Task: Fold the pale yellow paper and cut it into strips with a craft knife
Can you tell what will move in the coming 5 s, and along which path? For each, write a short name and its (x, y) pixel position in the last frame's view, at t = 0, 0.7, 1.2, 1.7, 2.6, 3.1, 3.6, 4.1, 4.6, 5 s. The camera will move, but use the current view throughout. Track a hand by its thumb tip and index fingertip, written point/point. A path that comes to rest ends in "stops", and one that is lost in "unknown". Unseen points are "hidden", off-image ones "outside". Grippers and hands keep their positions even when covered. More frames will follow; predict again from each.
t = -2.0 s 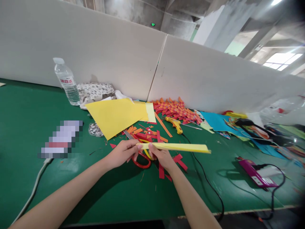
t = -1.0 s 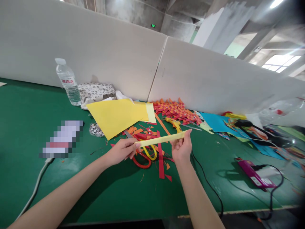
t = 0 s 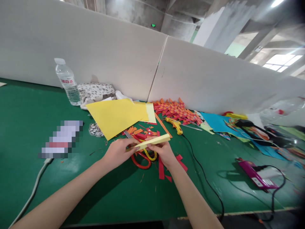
pale yellow folded paper: (145, 144) (137, 145) (135, 142) (137, 145) (136, 145) (136, 146) (136, 147) (135, 145) (134, 153) (135, 151)
left hand: (138, 147)/(139, 147) (133, 145)/(133, 147) (133, 143)/(134, 142) (135, 146)/(135, 146) (130, 147)/(134, 147) (127, 147)/(128, 148) (130, 148)/(124, 147) (132, 145)/(130, 147) (129, 149)/(128, 151) (132, 148)/(129, 154)
right hand: (147, 146)/(147, 140) (149, 142)/(152, 139) (151, 140)/(151, 136) (146, 145)/(142, 143) (149, 148)/(147, 150) (148, 149)/(147, 151) (149, 148)/(149, 150) (140, 146)/(140, 150) (138, 156)/(140, 159) (141, 153)/(142, 156)

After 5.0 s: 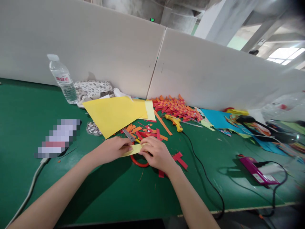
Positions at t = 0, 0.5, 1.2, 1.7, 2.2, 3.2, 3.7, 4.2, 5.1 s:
pale yellow folded paper: (133, 149) (134, 147) (135, 139) (138, 141) (139, 142) (142, 143) (143, 142) (139, 143) (138, 139)
left hand: (131, 147)/(128, 152) (129, 145)/(131, 145) (115, 133)/(123, 129) (135, 144)/(137, 138) (134, 143)/(137, 141) (135, 143)/(139, 143) (132, 142)/(133, 141) (136, 145)/(134, 145) (131, 140)/(131, 142)
right hand: (140, 151)/(141, 155) (141, 150)/(142, 152) (148, 142)/(146, 143) (146, 143)/(144, 145) (145, 143)/(145, 144) (145, 143)/(143, 144) (146, 142)/(145, 144) (141, 145)/(140, 146) (145, 141)/(146, 140)

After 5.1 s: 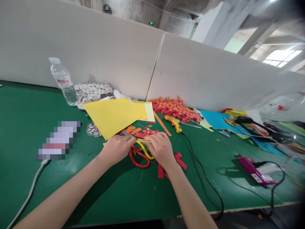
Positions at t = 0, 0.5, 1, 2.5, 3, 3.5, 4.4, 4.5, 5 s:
pale yellow folded paper: (138, 141) (136, 141) (103, 149) (161, 140) (161, 138) (152, 142) (148, 155) (147, 143) (147, 145)
left hand: (130, 141)/(130, 144) (129, 142)/(131, 141) (133, 147)/(133, 149) (144, 150)/(142, 160) (144, 151)/(126, 162) (144, 166)/(141, 171) (146, 170)/(136, 182) (145, 157)/(137, 167) (142, 145)/(140, 160)
right hand: (145, 142)/(146, 142) (147, 141)/(146, 141) (139, 148)/(138, 148) (141, 144)/(144, 160) (153, 135)/(159, 154) (143, 145)/(153, 159) (184, 126)/(176, 141) (175, 129)/(163, 143) (148, 140)/(145, 139)

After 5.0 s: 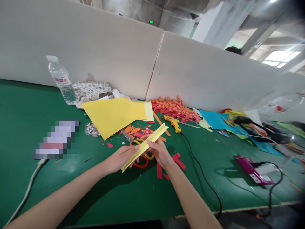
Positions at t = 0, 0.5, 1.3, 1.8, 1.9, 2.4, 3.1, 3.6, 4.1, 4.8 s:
pale yellow folded paper: (146, 145) (146, 132) (143, 139) (141, 137) (141, 137) (142, 127) (183, 107) (116, 129) (87, 113) (90, 114)
red and yellow scissors: (141, 156) (141, 156) (141, 156) (141, 156) (141, 156) (141, 156) (141, 156) (141, 156) (136, 148) (180, 153)
large bright yellow sheet: (111, 114) (111, 114) (111, 114) (111, 114) (111, 114) (111, 114) (111, 114) (111, 114) (111, 114) (115, 109)
left hand: (141, 145)/(139, 160) (139, 146)/(132, 151) (141, 147)/(137, 147) (140, 146)/(132, 144) (139, 146)/(132, 142) (133, 137)/(127, 134) (125, 131)/(120, 123) (124, 130)/(126, 128) (107, 118)/(106, 115) (107, 119)/(103, 117)
right hand: (146, 140)/(143, 139) (144, 139)/(145, 142) (140, 143)/(142, 138) (143, 140)/(145, 132) (144, 139)/(146, 132) (151, 135)/(155, 131) (180, 126)/(184, 128) (134, 146)/(126, 140) (148, 156)/(143, 148) (184, 156)/(186, 155)

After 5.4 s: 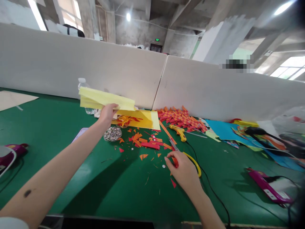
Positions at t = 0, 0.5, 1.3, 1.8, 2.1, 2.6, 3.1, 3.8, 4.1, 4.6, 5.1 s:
pale yellow folded paper: (107, 100) (105, 108) (102, 118) (98, 118) (100, 118) (97, 118) (107, 124) (125, 134) (123, 153) (127, 155) (144, 157)
large bright yellow sheet: (125, 114) (118, 112) (110, 109) stops
dark red craft knife: hidden hidden hidden hidden hidden (147, 101) (131, 136) (180, 155) (178, 158) (167, 168) (156, 168)
red and orange woven paper piece: (132, 120) (132, 120) (130, 116) (153, 105) (151, 115) stops
right hand: (168, 157)/(168, 158) (163, 155)/(162, 158) (133, 116)/(128, 114) (142, 110)/(140, 111) (130, 115)/(128, 117) (146, 102)/(147, 103) (131, 136)/(132, 139) (176, 156)/(178, 156) (180, 163)/(176, 167) (169, 171)/(168, 174) (157, 170)/(164, 178)

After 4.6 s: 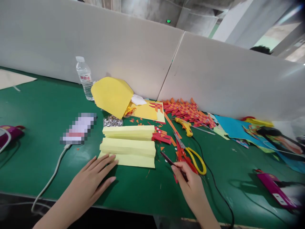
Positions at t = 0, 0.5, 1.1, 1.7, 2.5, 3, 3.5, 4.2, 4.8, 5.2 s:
pale yellow folded paper: (128, 147) (146, 150) (146, 149) stops
dark red craft knife: (172, 163) (159, 163) (153, 162) (149, 170) (149, 161) (149, 154) (141, 170) (137, 179) (169, 182) (168, 164)
left hand: (113, 178)/(119, 161) (136, 182)/(140, 162) (119, 169)/(125, 161) (120, 154)/(117, 151) (121, 155)/(119, 151) (127, 151)/(122, 153) stops
right hand: (174, 167)/(172, 170) (161, 165)/(168, 174) (154, 164)/(155, 165) (155, 173)/(152, 168) (157, 161)/(154, 161) (151, 156)/(153, 154) (150, 164)/(143, 165) (143, 168)/(138, 169) (173, 174)/(168, 178) (166, 163)/(170, 168)

